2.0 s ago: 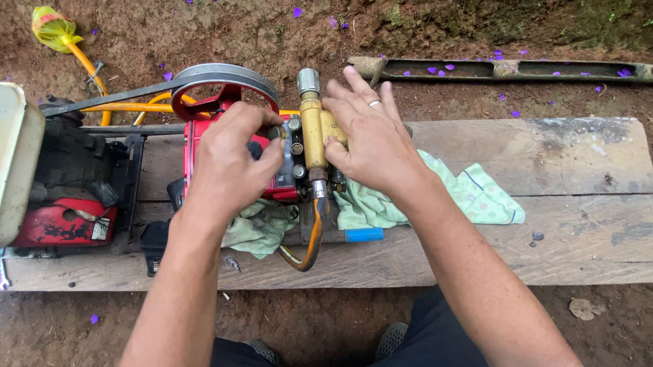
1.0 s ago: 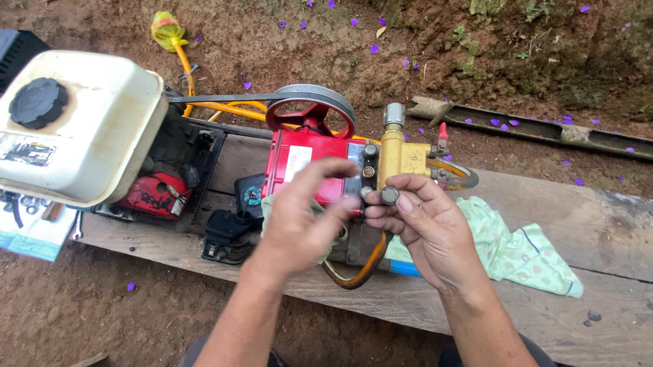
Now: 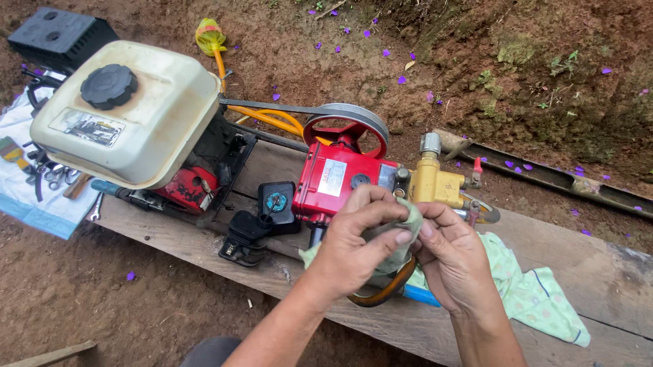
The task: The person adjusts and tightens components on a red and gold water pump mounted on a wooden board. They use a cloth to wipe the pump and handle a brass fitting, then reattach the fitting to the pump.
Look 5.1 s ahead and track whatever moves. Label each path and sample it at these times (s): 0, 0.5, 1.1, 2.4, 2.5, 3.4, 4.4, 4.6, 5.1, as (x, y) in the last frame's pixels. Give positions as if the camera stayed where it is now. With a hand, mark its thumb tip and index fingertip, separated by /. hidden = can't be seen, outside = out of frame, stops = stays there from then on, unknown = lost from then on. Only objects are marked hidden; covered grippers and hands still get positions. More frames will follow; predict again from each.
small brass cap fitting: hidden hidden (421, 209) (462, 191) (458, 189) (456, 184) stops
stained grey-green rag: (393, 243) (390, 245) (358, 226) (350, 232) (351, 233) (362, 241) (359, 245) stops
left hand: (405, 238)/(405, 215) (392, 202)/(390, 198) (330, 173)/(343, 166) (358, 186)/(364, 167) (358, 184)/(364, 170) (381, 201)/(401, 191) stops
right hand: (427, 224)/(418, 211) (415, 229)/(406, 215) (438, 208)/(419, 205) (468, 191)/(457, 181) (465, 192)/(454, 180) (456, 188)/(449, 176) stops

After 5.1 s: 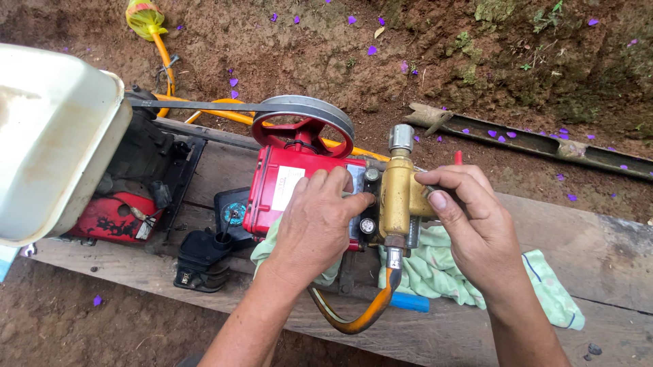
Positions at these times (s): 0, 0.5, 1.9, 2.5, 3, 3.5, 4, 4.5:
small brass cap fitting: (428, 192) (445, 183) (365, 201) stops
stained grey-green rag: (324, 271) (322, 262) (294, 262) (297, 261) stops
left hand: (350, 210)/(371, 196) (321, 192)/(337, 156) (290, 185)/(296, 164) (294, 187)/(300, 171) stops
right hand: (432, 197)/(423, 181) (449, 184)/(438, 169) (368, 205)/(366, 190) (377, 205)/(376, 191) (372, 206)/(375, 188) (374, 211)/(381, 187) (377, 209)/(380, 187) (368, 206)/(387, 189)

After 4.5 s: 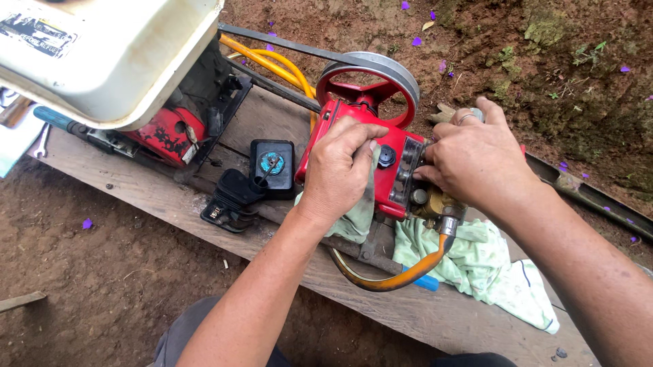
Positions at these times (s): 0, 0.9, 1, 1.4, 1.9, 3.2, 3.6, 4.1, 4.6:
left hand: (370, 143)/(384, 130) (372, 143)/(384, 131) (370, 143)/(384, 130) (371, 143)/(385, 131) (372, 144)/(385, 132) (373, 149)/(390, 136) (375, 149)/(389, 141) stops
right hand: (422, 180)/(443, 168) (426, 185)/(434, 158) (429, 184)/(436, 159) (426, 185)/(436, 157) (425, 184)/(431, 155) (429, 178)/(430, 146) (427, 173)/(430, 152) (428, 176)/(424, 152) (426, 177)/(435, 153)

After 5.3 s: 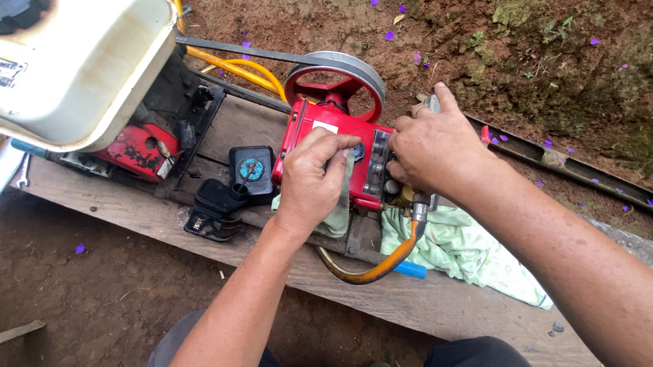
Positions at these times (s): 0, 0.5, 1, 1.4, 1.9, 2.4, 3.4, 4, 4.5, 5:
stained grey-green rag: (336, 214) (337, 214) (338, 215) (339, 215) (298, 214) (303, 214) (340, 239) (343, 205) (354, 230) (319, 260)
left hand: (343, 150)/(356, 140) (344, 151)/(357, 140) (344, 152)/(357, 142) (346, 153)/(356, 143) (391, 198)/(386, 186) (398, 202)/(387, 186) (367, 180)/(369, 169) (352, 171)/(352, 162) (352, 248)/(357, 245) (297, 331)/(302, 320)
right hand: (401, 171)/(406, 145) (399, 171)/(397, 143) (401, 172)/(401, 150) (396, 175)/(407, 156) (404, 171)/(397, 147) (400, 166)/(400, 153) (406, 173)/(399, 154) (408, 161)/(413, 157) (401, 150)/(397, 145) (404, 154)/(399, 149)

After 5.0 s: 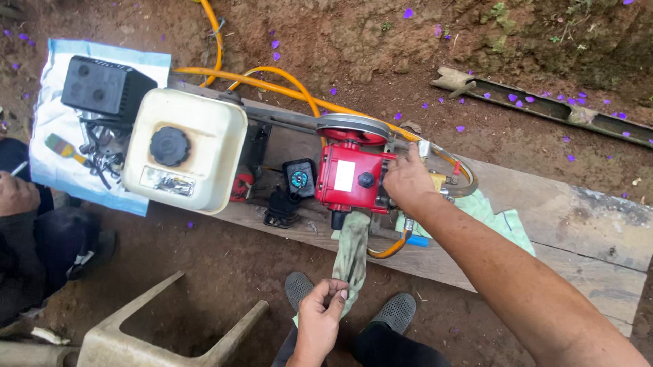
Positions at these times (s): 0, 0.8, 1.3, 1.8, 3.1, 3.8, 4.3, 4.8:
stained grey-green rag: (351, 260) (308, 336) (306, 280) (282, 320) (415, 292) (460, 286) (448, 291) (447, 287)
left hand: (344, 292)/(346, 287) (306, 321)/(310, 318) (299, 308)/(302, 303) (284, 329)/(286, 324) (389, 230)/(387, 218) (396, 212)/(395, 206) (394, 211)/(391, 206) (400, 208)/(400, 201)
right hand: (398, 183)/(397, 175) (401, 181)/(402, 176) (403, 186)/(402, 181) (402, 184)/(400, 179) (437, 302)/(422, 288) (487, 314)/(466, 296) (477, 312)/(457, 294) (485, 313)/(464, 300)

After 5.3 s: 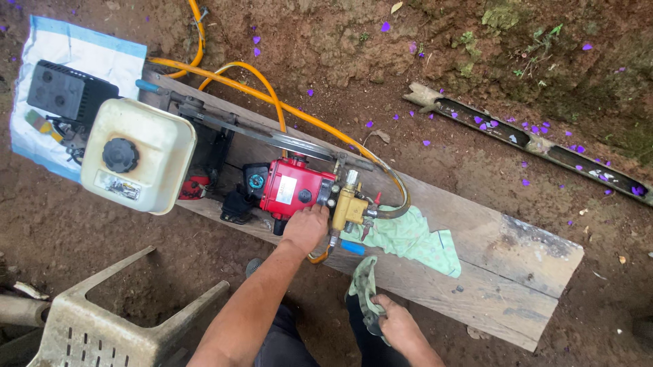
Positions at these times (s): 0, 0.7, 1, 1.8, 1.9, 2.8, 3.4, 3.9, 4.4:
stained grey-green rag: (366, 292) (456, 252) (424, 269) (537, 180) (558, 163) (376, 271) (371, 275) (373, 283) (369, 280)
left hand: (321, 219)/(321, 213) (258, 209)/(257, 197) (340, 233)/(329, 194) (199, 213)/(199, 193) (271, 227)/(279, 212) (318, 221)/(315, 214) stops
right hand: (381, 317)/(371, 298) (463, 254)/(440, 242) (447, 272)/(412, 240) (537, 208)/(507, 193) (490, 212)/(469, 202) (377, 260)/(365, 242) (372, 265)/(360, 250) stops

